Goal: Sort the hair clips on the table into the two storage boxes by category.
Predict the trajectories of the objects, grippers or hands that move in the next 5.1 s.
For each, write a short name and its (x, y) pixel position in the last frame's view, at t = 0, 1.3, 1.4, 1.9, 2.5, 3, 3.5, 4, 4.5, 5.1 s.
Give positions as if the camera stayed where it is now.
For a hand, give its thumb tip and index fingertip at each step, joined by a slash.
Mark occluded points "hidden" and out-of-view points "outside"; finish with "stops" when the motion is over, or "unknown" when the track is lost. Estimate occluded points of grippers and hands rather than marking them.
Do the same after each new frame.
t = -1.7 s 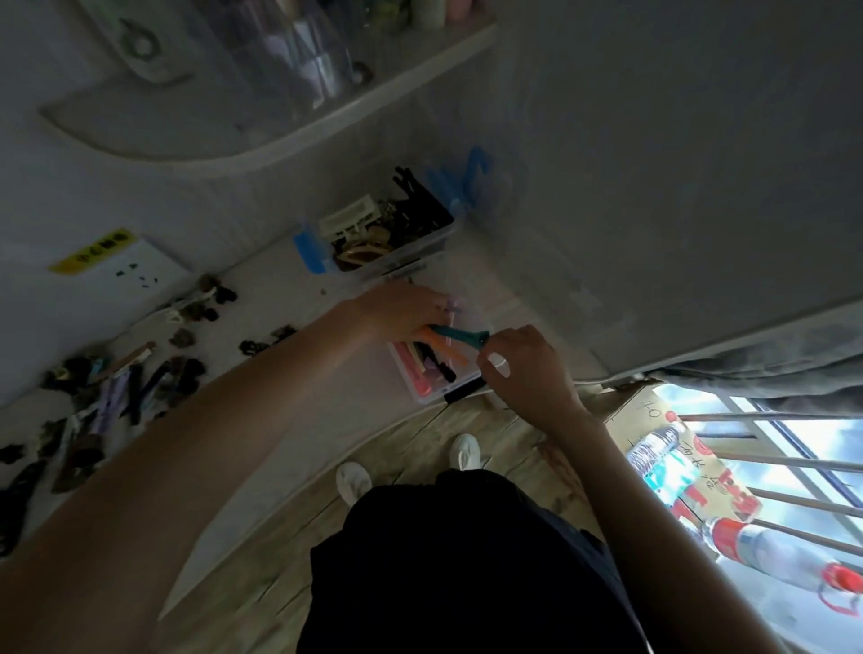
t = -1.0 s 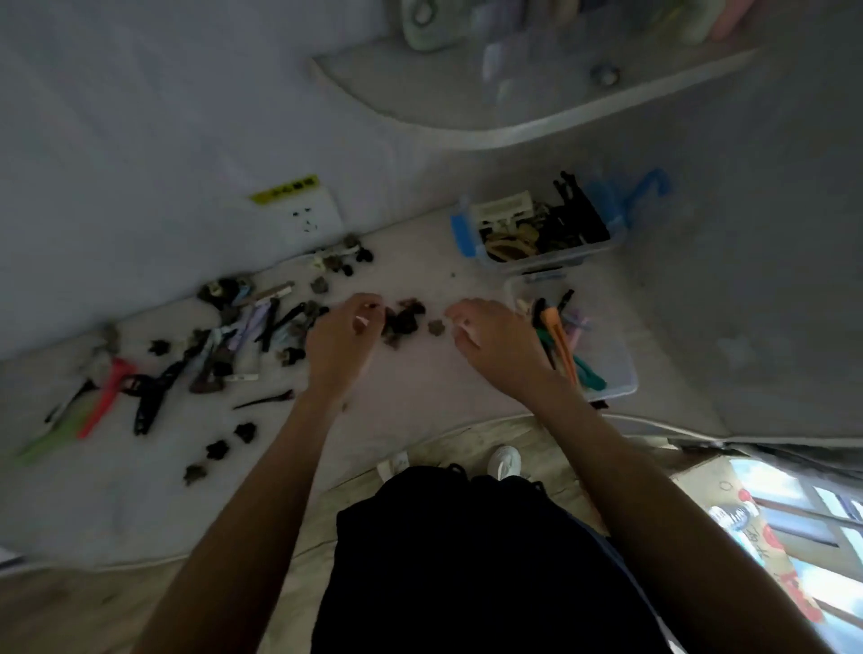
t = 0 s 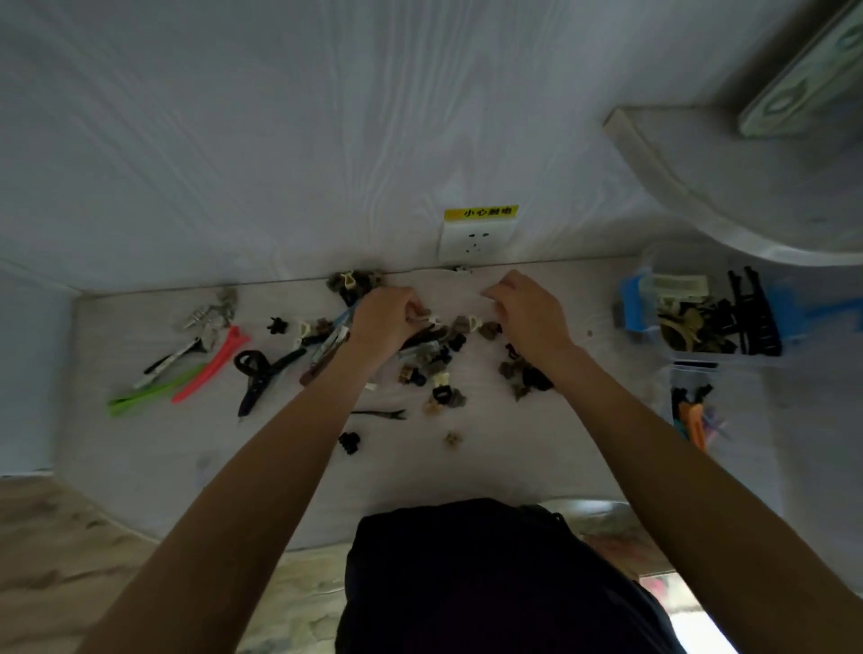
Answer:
black long hair clips: (423, 337) (415, 347) (421, 346) (457, 312) (458, 295) (470, 316) (425, 352) (713, 406) hidden hidden
bunch of lilac, white and tan long clips: hidden (405, 305) (410, 307) (414, 282) (397, 275) (361, 280) (362, 294) (555, 327) (790, 432) (698, 418)
left hand: (427, 320)/(418, 311) (403, 317)/(394, 304) (406, 308)/(396, 306) (411, 282)/(403, 265) (401, 267)/(405, 270) (356, 278)/(371, 282) (360, 269)/(379, 283) (570, 294)/(582, 327) (836, 456)/(800, 454) (689, 444)/(713, 431)
right hand: (501, 301)/(485, 286) (424, 340)/(424, 315) (433, 341)/(432, 315) (467, 318)/(477, 317) (436, 310)/(434, 319) (449, 324)/(461, 333) (452, 335)/(442, 324) (673, 402)/(680, 419) (761, 492)/(764, 468) (747, 478)/(735, 455)

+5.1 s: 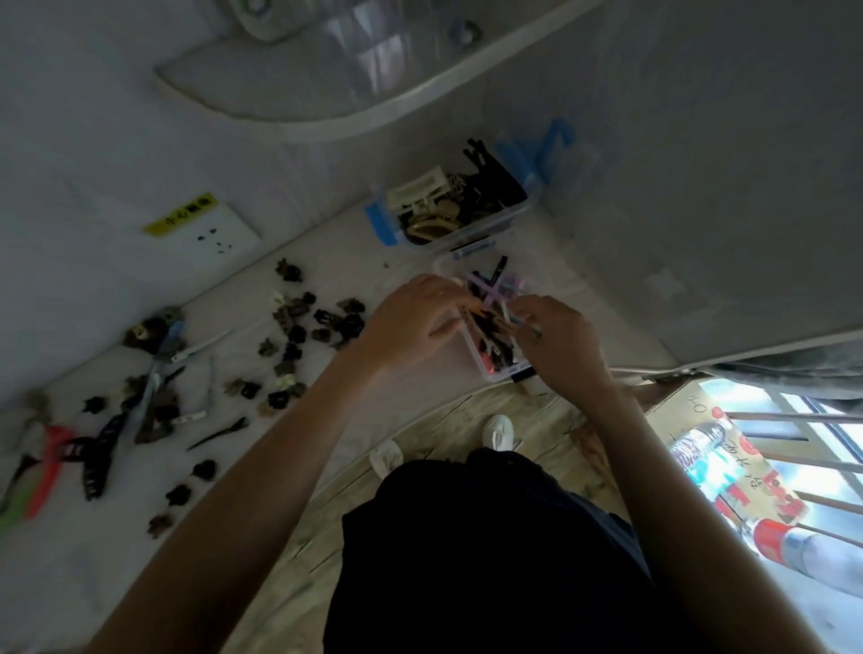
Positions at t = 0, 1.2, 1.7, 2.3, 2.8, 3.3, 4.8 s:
light blue long hair clip: (164, 353) (182, 345) (151, 330) (205, 402) (199, 392) (191, 417) hidden
white long hair clip: (200, 347) (203, 373) (213, 378) (153, 362) (195, 351) (179, 360) hidden
thin black hair clip: (218, 433) (218, 433) (218, 433) (218, 433) (218, 433) (218, 433) (458, 276)
left hand: (461, 319)/(477, 297) (170, 359)/(159, 356) (138, 348)/(137, 341) (182, 449)/(181, 426) (170, 402)/(169, 400) (158, 427)/(154, 415) (446, 293)/(449, 295)
right hand: (518, 321)/(508, 306) (206, 370)/(207, 365) (225, 381)/(218, 372) (160, 372)/(154, 361) (190, 364)/(203, 344) (182, 371)/(180, 353) (512, 291)/(523, 289)

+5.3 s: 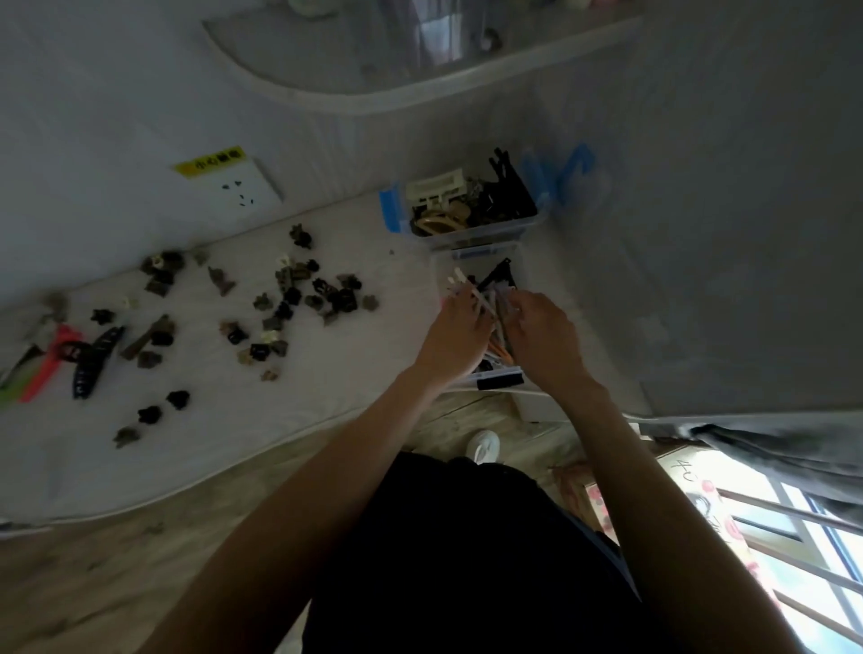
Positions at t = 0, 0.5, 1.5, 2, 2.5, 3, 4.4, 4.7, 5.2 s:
red and green long hair clips: (45, 365) (45, 365) (45, 365) (42, 365) (81, 361) outside (36, 366) (47, 373) (51, 353)
large black looped claw clip: (90, 359) (90, 359) (90, 359) (90, 359) (90, 359) (90, 359) (132, 292) (137, 296) (137, 296)
brown long hair clip: (144, 337) (144, 337) (144, 337) (147, 334) (150, 338) (52, 348) (86, 328) (102, 324) (129, 319)
left hand: (483, 310)/(478, 289) (445, 327)/(433, 286) (96, 374)/(58, 353) (11, 377)/(9, 366) (55, 382)/(57, 363) outside (10, 382)/(6, 370) (18, 389)/(15, 376) (46, 376)/(35, 370)
right hand: (507, 308)/(502, 301) (479, 331)/(456, 317) (145, 339)/(136, 323) (145, 336)/(143, 329) (145, 329)/(145, 328) (46, 357)/(34, 348) (82, 325)/(84, 316) (57, 340)/(40, 331) (115, 322)/(133, 316)

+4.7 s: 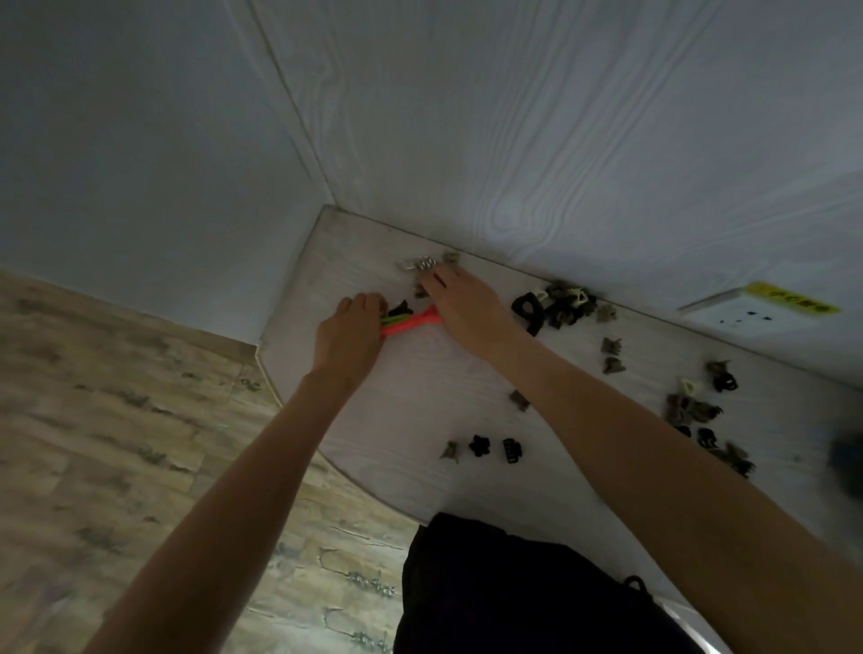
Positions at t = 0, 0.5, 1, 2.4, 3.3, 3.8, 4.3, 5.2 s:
red and green long hair clips: (406, 321) (445, 325) (725, 509) outside stops
brown long hair clip: (486, 318) (523, 340) outside hidden hidden hidden hidden hidden
handful of small black and brown claw clips: hidden hidden hidden hidden (638, 455) (612, 453) (646, 455) outside
left hand: (379, 321)/(377, 302) (427, 344)/(414, 324) (697, 496)/(704, 461) outside (637, 459)/(616, 393) (600, 481)/(614, 409) (640, 452)/(640, 422) outside
right hand: (440, 302)/(427, 279) (524, 346)/(527, 338) outside outside (612, 485)/(663, 429) (598, 472)/(652, 435) (648, 485)/(680, 452) outside

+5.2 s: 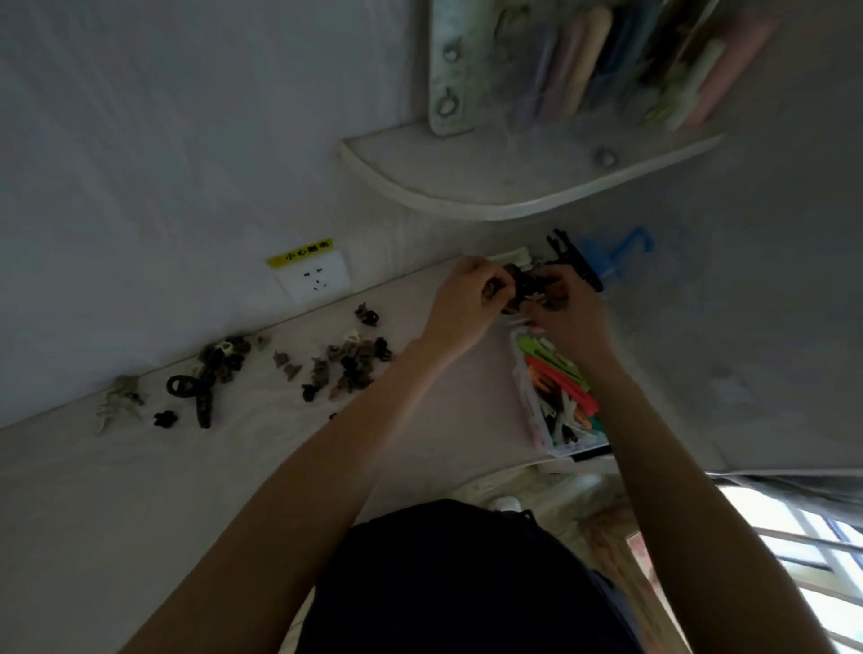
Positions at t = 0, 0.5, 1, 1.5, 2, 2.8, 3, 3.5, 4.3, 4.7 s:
large black looped claw clip: (197, 392) (197, 392) (197, 392) (216, 408) (208, 434) (459, 337) (550, 286) (578, 245) (533, 239) (535, 242)
silver metal claw clip: (119, 401) (119, 401) (119, 401) (119, 401) (122, 397) (325, 347) (431, 310) (463, 308) (503, 305) (503, 305)
handful of small black and brown claw clips: (526, 287) (502, 284) hidden hidden hidden hidden hidden hidden hidden hidden
left hand: (507, 289)/(505, 287) (468, 301)/(479, 284) (197, 415)/(141, 395) (227, 425)/(202, 389) (144, 403)/(102, 388) (338, 343)/(338, 327) (444, 311)/(444, 296) (500, 299)/(505, 283) (489, 299)/(490, 287) (486, 305)/(485, 287)
right hand: (522, 303)/(536, 277) (500, 297)/(502, 275) (319, 392)/(307, 358) (240, 399)/(201, 352) (222, 438)/(168, 411) (449, 344)/(449, 317) (548, 297)/(541, 269) (575, 259)/(571, 218) (558, 251)/(547, 233) (557, 281)/(570, 281)

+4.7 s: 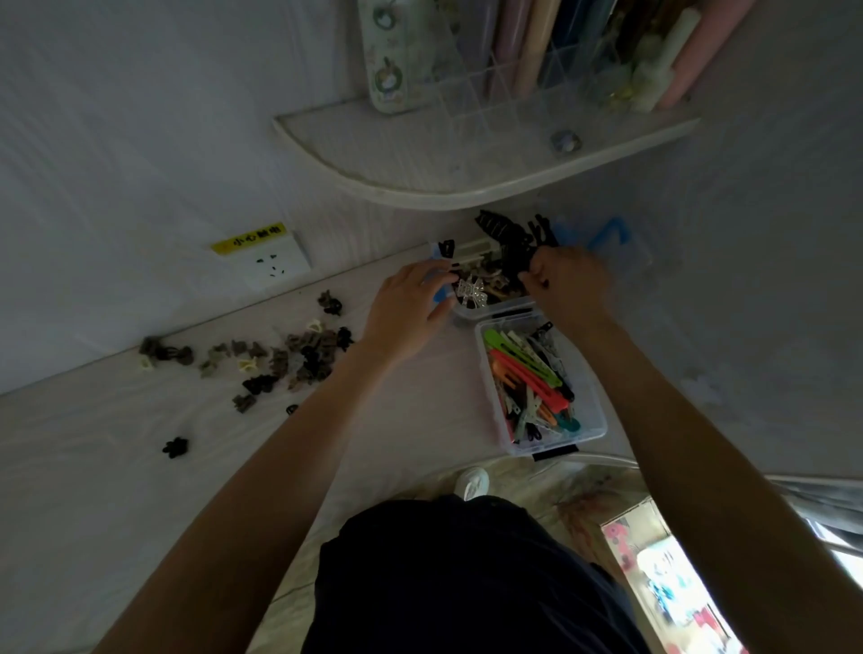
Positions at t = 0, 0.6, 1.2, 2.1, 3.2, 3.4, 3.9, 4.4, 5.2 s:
large black looped claw clip: (503, 231) (499, 235) (490, 243) stops
clear storage box with blue latches: (499, 270) (499, 270) (499, 270) (499, 270) (499, 270) (499, 266) (476, 288) (468, 297) (468, 297)
handful of small dark claw clips: (305, 359) (305, 359) (305, 359) (291, 369) (515, 276) hidden hidden hidden hidden
small black flower clip: (175, 446) (175, 446) (175, 446) (175, 446) (175, 446) (175, 446) (175, 446) (175, 446) (198, 428)
left hand: (450, 296)/(451, 276) (452, 293)/(447, 274) (370, 301)/(373, 280) (297, 384)/(283, 353) (491, 287)/(490, 250) (482, 310)/(472, 300) (451, 347)/(456, 337) (315, 426)/(281, 392) (204, 436)/(194, 424)
right hand: (526, 272)/(540, 273) (523, 249)/(516, 252) (450, 310)/(440, 298) (299, 379)/(301, 353) (550, 266)/(538, 244) (550, 290)/(542, 284) (533, 325)/(515, 316) (345, 399)/(321, 374) (297, 405)/(301, 395)

